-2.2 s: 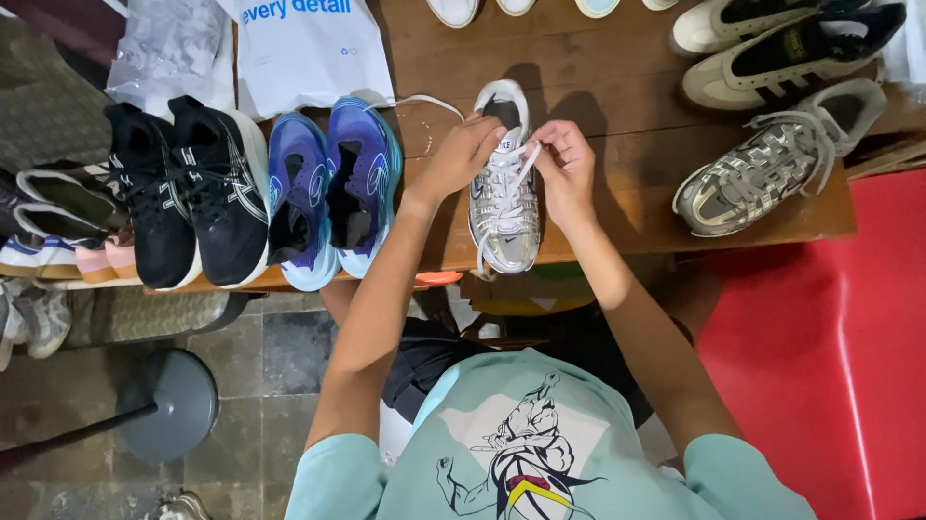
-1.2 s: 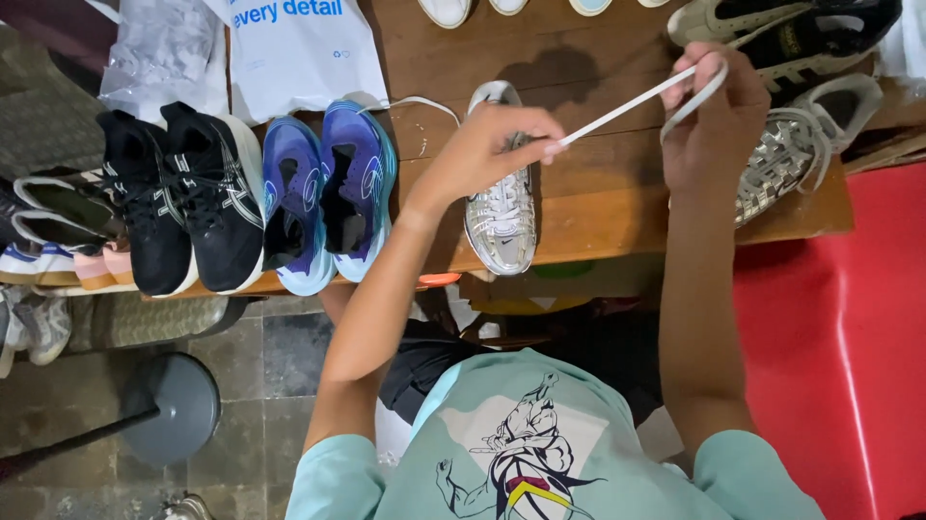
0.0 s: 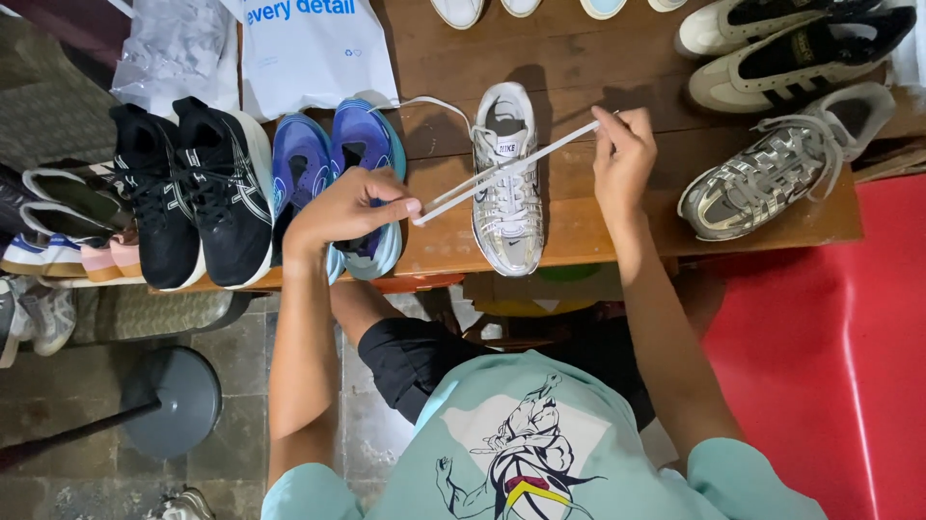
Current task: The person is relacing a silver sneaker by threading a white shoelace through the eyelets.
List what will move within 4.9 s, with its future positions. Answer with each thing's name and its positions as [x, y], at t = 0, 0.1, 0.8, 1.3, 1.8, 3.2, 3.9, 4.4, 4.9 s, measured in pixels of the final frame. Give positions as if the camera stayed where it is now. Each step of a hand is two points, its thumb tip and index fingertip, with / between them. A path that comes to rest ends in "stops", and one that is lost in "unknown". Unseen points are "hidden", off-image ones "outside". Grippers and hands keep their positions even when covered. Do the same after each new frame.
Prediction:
white shoelace: [499, 173] [500, 173] [522, 179] [523, 177] [523, 174] [504, 146] [484, 143] [491, 159] [507, 183]
left hand: [420, 203]/[423, 218] [412, 205]/[417, 218] [513, 150]/[521, 142] [521, 147]/[527, 139] [521, 144]/[525, 142] [209, 52]/[209, 51] [80, 103]/[73, 98] [242, 248]/[250, 244] [513, 257]/[515, 260]
right hand: [604, 125]/[595, 110] [599, 126]/[592, 111] [540, 142]/[549, 135] [538, 143]/[548, 139] [524, 148]/[533, 140] [546, 155]/[540, 151] [528, 144]/[523, 144] [517, 134]/[506, 125] [504, 135]/[510, 126]

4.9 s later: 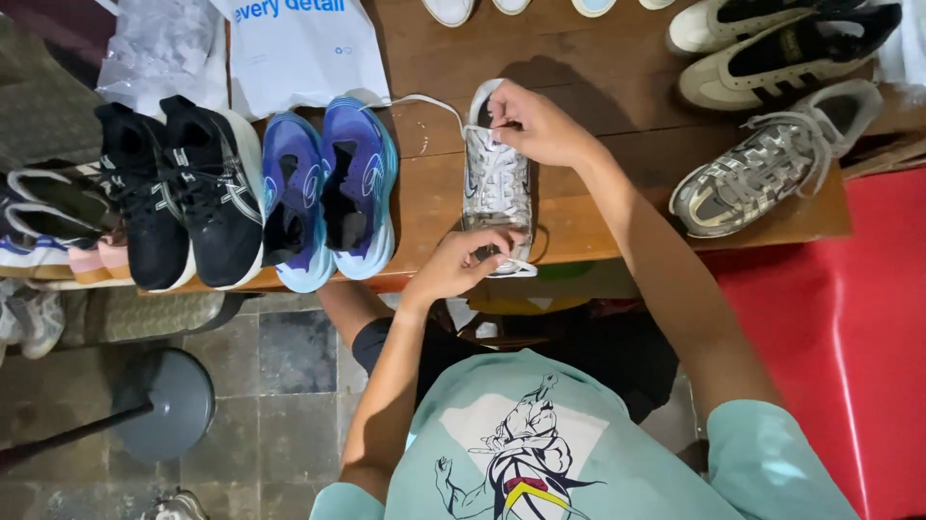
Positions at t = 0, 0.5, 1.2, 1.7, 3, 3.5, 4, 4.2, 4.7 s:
silver sneaker: [498, 179] [501, 177] [528, 194] [535, 195] [542, 202] [524, 207] [519, 198] stops
white shoelace: [499, 181] [491, 182] [535, 183] [535, 183] [536, 171] [516, 159] stops
left hand: [506, 255]/[508, 258] [425, 189]/[431, 197] [430, 132]/[419, 100] [544, 218]/[535, 200] [520, 159]/[525, 182] [458, 17]/[458, 52] unknown
right hand: [497, 132]/[502, 124] [518, 145]/[508, 126] [534, 246]/[549, 220] [566, 211]/[564, 205] [547, 157]/[545, 126] [565, 230]/[560, 223] [549, 230]/[552, 213] [537, 229]/[548, 208] [529, 202]/[535, 186]

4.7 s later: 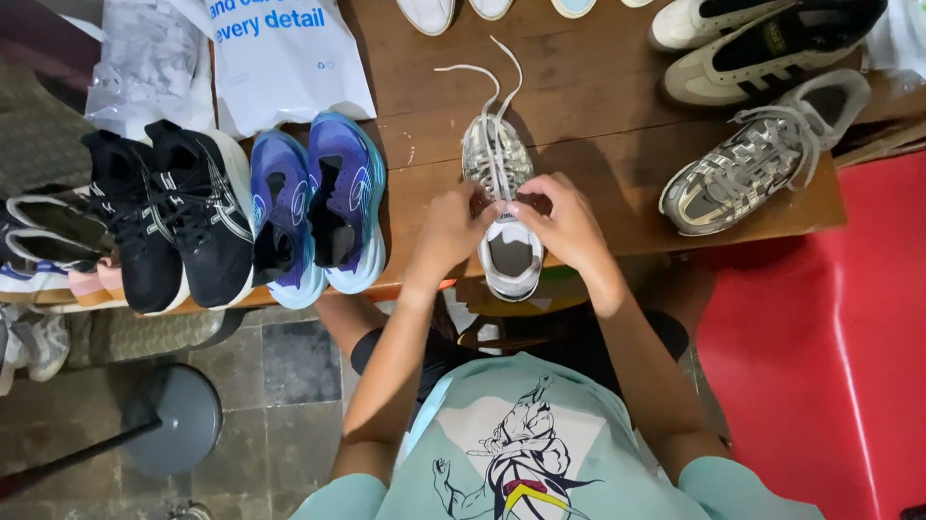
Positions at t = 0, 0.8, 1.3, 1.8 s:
left hand: [498, 208]/[486, 205] [497, 200]/[491, 194] [489, 143]/[479, 141] [474, 110]/[486, 103]
right hand: [514, 208]/[520, 191] [513, 191]/[509, 178] [511, 121]/[513, 103] [485, 160]/[487, 167]

